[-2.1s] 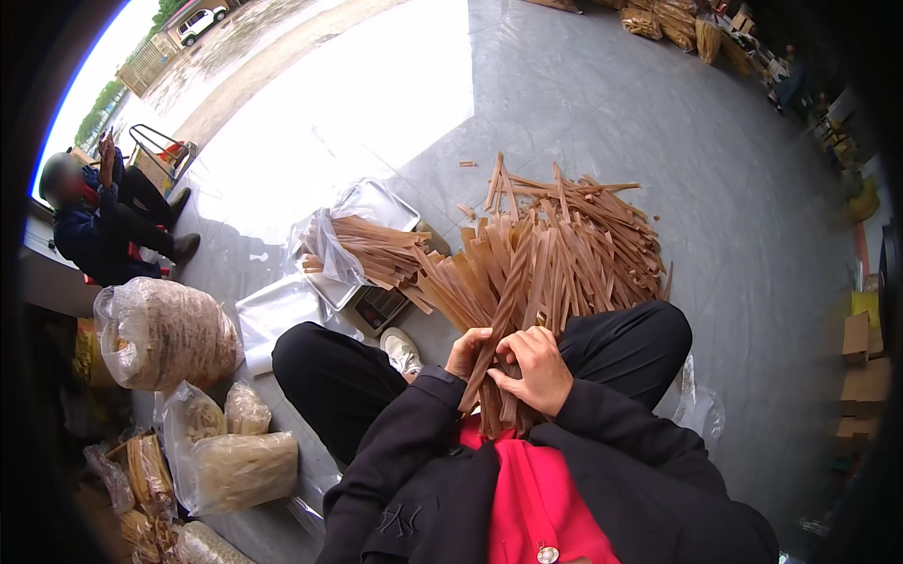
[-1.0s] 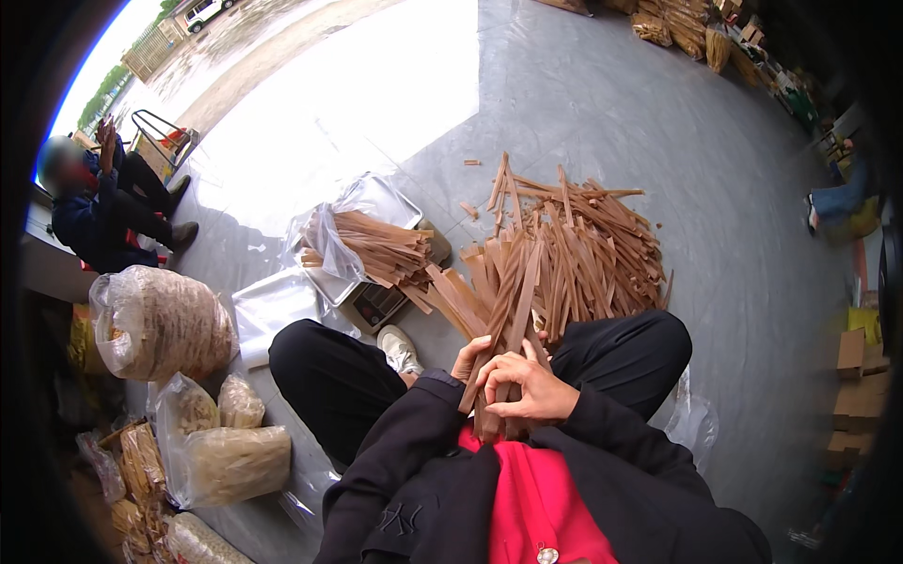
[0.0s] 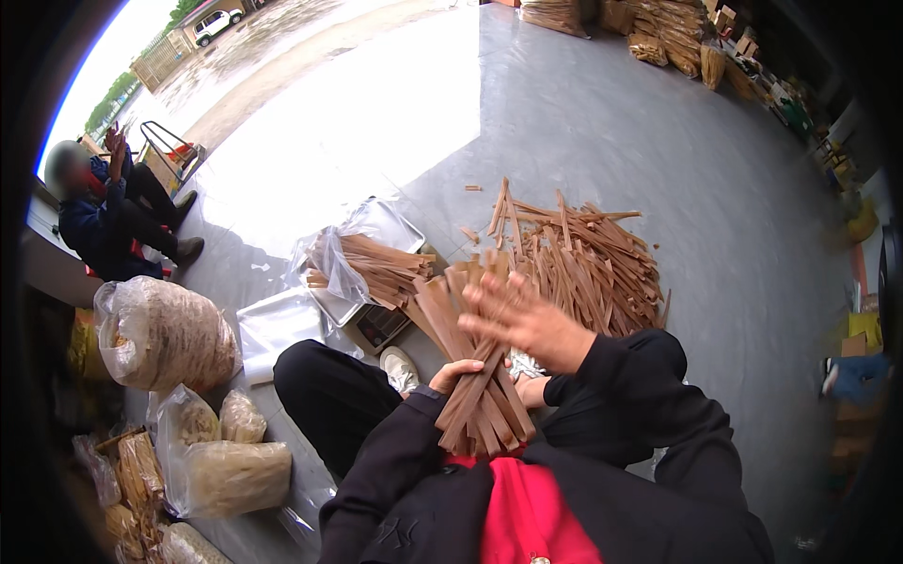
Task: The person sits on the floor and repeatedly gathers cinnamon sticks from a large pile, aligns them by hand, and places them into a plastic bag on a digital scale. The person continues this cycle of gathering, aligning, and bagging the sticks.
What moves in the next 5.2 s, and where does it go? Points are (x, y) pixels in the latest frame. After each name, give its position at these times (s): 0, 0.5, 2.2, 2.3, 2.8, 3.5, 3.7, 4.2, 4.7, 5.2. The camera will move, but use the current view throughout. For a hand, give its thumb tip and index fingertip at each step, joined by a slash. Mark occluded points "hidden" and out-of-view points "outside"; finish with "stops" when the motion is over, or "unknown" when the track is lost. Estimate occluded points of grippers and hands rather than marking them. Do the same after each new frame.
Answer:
clear plastic bag: (325, 265) (325, 265) (316, 230) (309, 232) (312, 229) (334, 238) stops
bundle of flat brown sticks: (474, 355) (500, 355) (407, 283) (400, 281) (376, 269) stops
bundle of flat brown sticks: hidden hidden hidden hidden hidden hidden hidden (560, 299) (551, 304) (537, 309)
left hand: (480, 364)/(506, 357) (513, 379)/(521, 368) (340, 236)/(340, 250) (340, 230)/(343, 247) (331, 225)/(333, 228) (437, 278)/(453, 238) (501, 341)/(512, 325) (542, 331)/(536, 335) (556, 323)/(551, 331) (534, 341)/(533, 342)
right hand: (519, 331)/(465, 317) (501, 365)/(468, 353) (407, 294)/(409, 274) (396, 285)/(403, 260) (357, 280)/(349, 271) (589, 320)/(612, 294) (596, 325)/(622, 305) (581, 315)/(601, 301) (549, 350)/(555, 331) (563, 322)/(577, 309)

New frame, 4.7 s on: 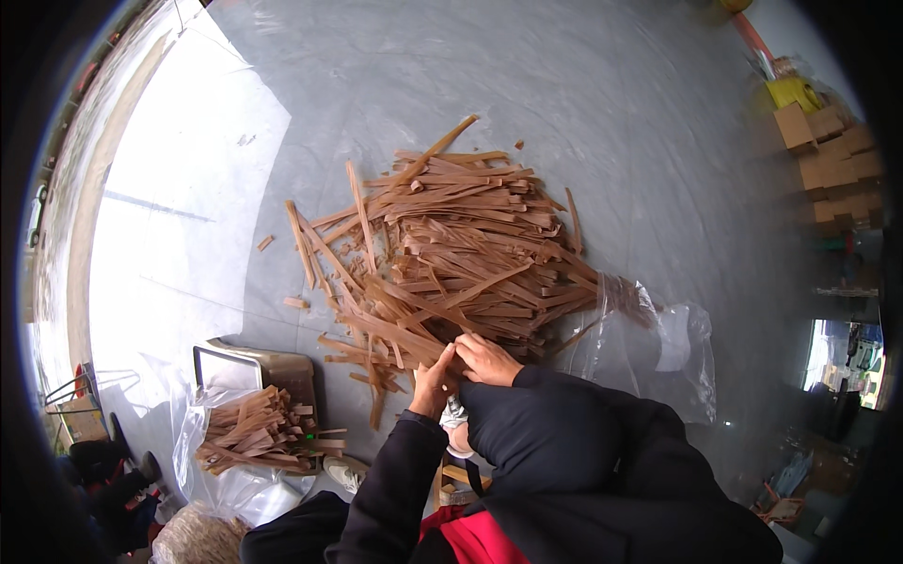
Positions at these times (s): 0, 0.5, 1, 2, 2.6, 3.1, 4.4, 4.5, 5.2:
bundle of flat brown sticks: (430, 327) (422, 334) (432, 332) (459, 333) (325, 346) (373, 524) (369, 537) (371, 532) (369, 562)
left hand: (450, 344)/(452, 351) (444, 362)/(444, 361) (462, 356)/(458, 351) (458, 332)/(446, 295) (338, 346)/(331, 311) (394, 513)/(386, 477) (385, 501)/(389, 471) (376, 497)/(384, 464) (389, 484)/(399, 454)
right hand: (464, 372)/(456, 348) (459, 329)/(467, 301) (450, 363)/(455, 319) (466, 303)/(448, 295) (337, 334)/(335, 315) (368, 495)/(357, 463) (390, 536)/(366, 554) (417, 533)/(385, 547) (403, 505)/(363, 524)

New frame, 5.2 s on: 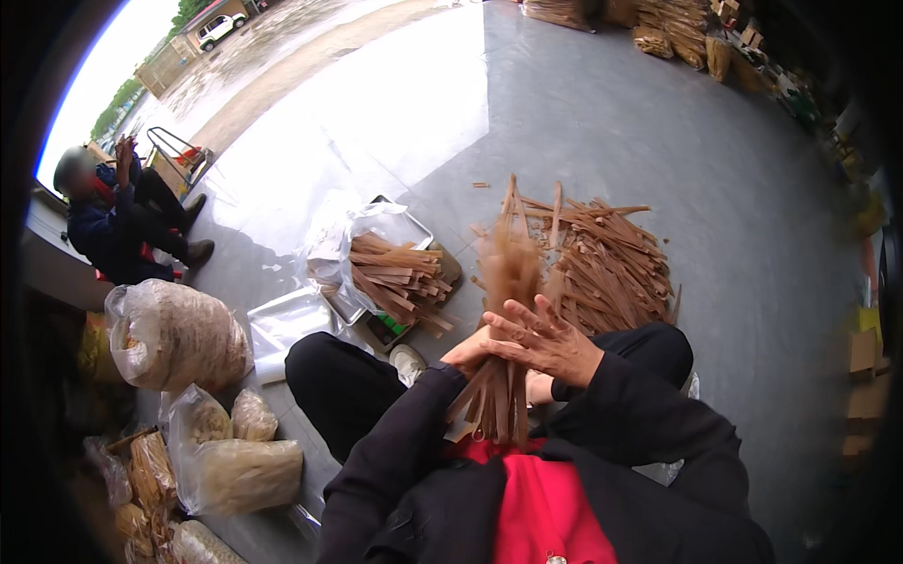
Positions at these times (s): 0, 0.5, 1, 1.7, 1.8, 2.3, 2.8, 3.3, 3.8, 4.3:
clear plastic bag: (346, 248) (346, 248) (330, 238) (331, 237) (330, 234) (322, 232) (331, 222) (336, 220) (328, 231) (336, 233)
bundle of flat brown sticks: (504, 338) (502, 313) (427, 272) (424, 274) (414, 259) (396, 259) (401, 247) (411, 254) (378, 247) (378, 247)
left hand: (516, 335)/(528, 328) (480, 304)/(484, 310) (348, 236)/(344, 238) (350, 242)/(354, 252) (345, 238)/(349, 247) (314, 202)/(324, 198) (333, 205)/(336, 202) (337, 201)/(353, 207) (313, 200)/(325, 196) (334, 209)/(344, 216)
right hand: (523, 348)/(490, 336) (505, 303)/(492, 293) (450, 283)/(438, 262) (445, 286)/(422, 261) (430, 267)/(415, 246) (392, 258)/(388, 239) (390, 229)/(383, 224) (475, 235)/(485, 231) (444, 230)/(453, 221) (447, 267)/(457, 263)

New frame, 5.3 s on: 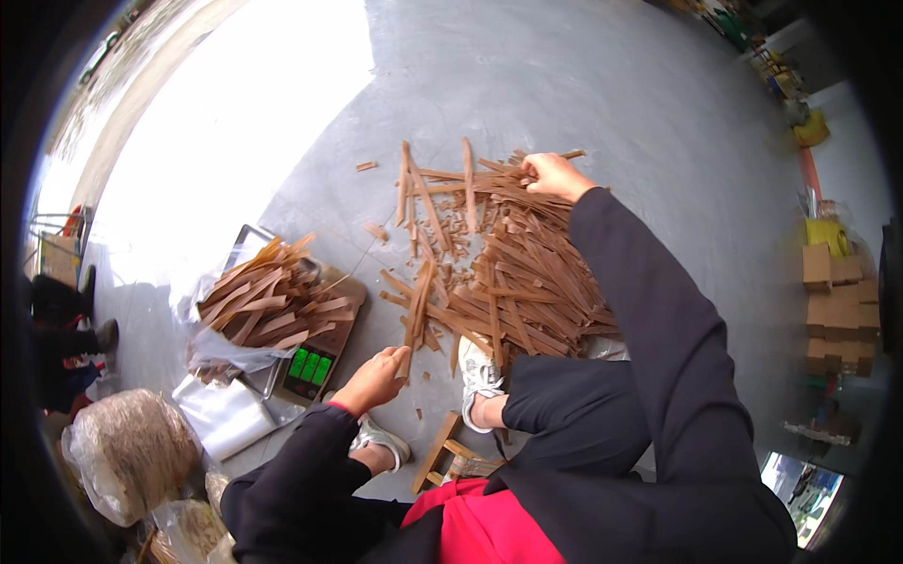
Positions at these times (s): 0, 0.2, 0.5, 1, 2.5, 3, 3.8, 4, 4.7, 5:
bundle of flat brown sticks: hidden hidden hidden (636, 330) (617, 349) (704, 323) (674, 270) (624, 231) (522, 248) (514, 269)
left hand: (402, 377)/(403, 344) (415, 348)/(381, 328) (429, 332)/(406, 333) (450, 314)/(445, 315) (426, 345)/(414, 340) (426, 342)/(419, 333) (454, 307)/(454, 296) (504, 276)/(509, 258) (484, 280)/(495, 282) (495, 286)/(493, 273)
right hand: (529, 194)/(524, 177) (560, 316)/(568, 257) (530, 373)/(564, 327) (544, 343)/(559, 307) (620, 353)/(622, 341) (700, 311)/(703, 302) (669, 254)/(665, 256) (625, 196)/(612, 194) (529, 199)/(501, 204) (526, 219)/(503, 221)

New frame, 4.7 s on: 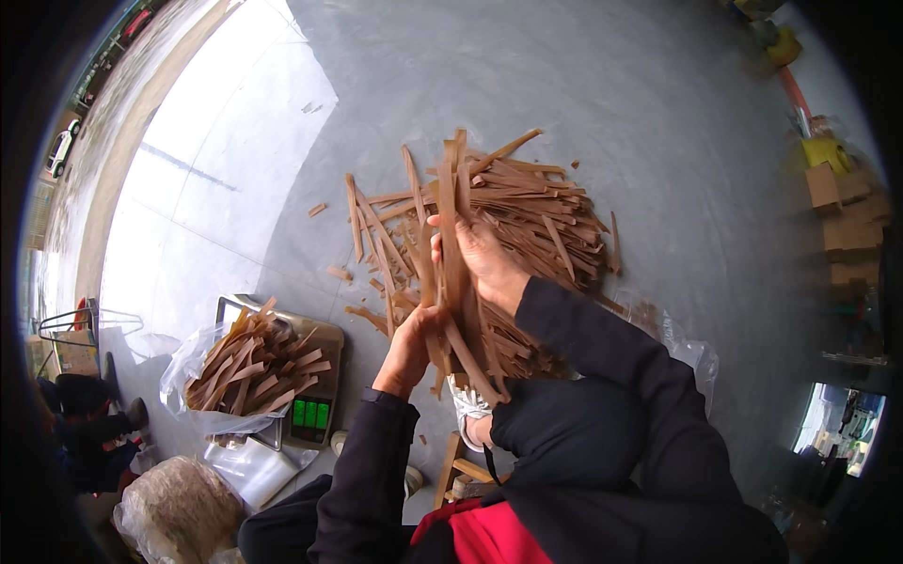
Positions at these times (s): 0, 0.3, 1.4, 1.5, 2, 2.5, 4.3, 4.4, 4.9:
bundle of flat brown sticks: (454, 275) (458, 294) (404, 344) (406, 337) (422, 328) (430, 321) (368, 428) (369, 426) (380, 452)
left hand: (432, 311)/(447, 308) (447, 313)/(448, 297) (423, 362)/(421, 355) (428, 352)/(424, 347) (444, 347)/(440, 340) (450, 341)/(446, 327) (374, 447)/(373, 414) (373, 445)/(376, 413) (418, 473)/(411, 438)
right hand: (456, 214)/(432, 227) (468, 232)/(449, 237) (516, 336)/(539, 294) (517, 342)/(534, 300) (556, 312)/(556, 283) (586, 352)/(570, 321) (430, 478)/(408, 438) (428, 473)/(409, 430) (432, 521)/(418, 450)

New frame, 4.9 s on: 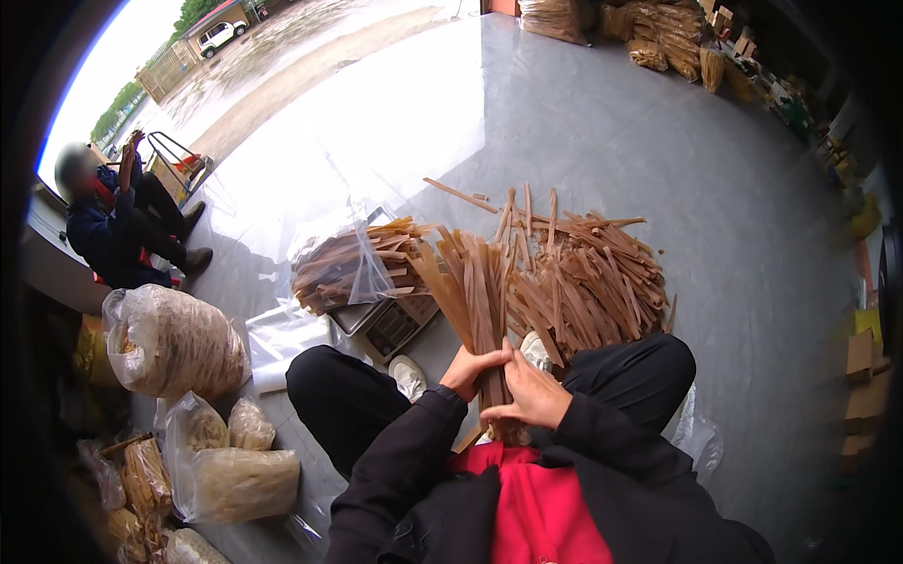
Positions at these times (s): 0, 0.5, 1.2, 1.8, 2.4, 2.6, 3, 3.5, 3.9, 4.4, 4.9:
clear plastic bag: (343, 265) (343, 265) (343, 265) (327, 254) (336, 250) (345, 253) (345, 259) (351, 265) (356, 266) (359, 260) (377, 234)
bundle of flat brown sticks: (484, 331) (482, 337) (493, 276) (418, 265) (393, 265) stops
handful of flat brown sticks: hidden hidden hidden hidden hidden hidden (570, 311) (570, 310) (588, 301) (576, 320) (583, 306)
left hand: (507, 355)/(506, 338) (500, 372)/(505, 357) (378, 234)/(358, 219) (356, 259)/(347, 258) (347, 248)/(336, 258) (341, 237)/(334, 248) (312, 220)/(313, 226) (353, 245)/(344, 245) (360, 256)/(346, 251) (354, 257)/(335, 230) (440, 262)/(440, 227)
right hand: (485, 415)/(510, 345) (526, 361)/(508, 330) (500, 282)/(482, 257) (394, 282)/(384, 261) (461, 253)/(447, 242) (580, 316)/(590, 296) (575, 366)/(595, 326) (596, 347)/(602, 315) (623, 339)/(624, 320) (586, 368)/(606, 332) (617, 341)/(618, 318)

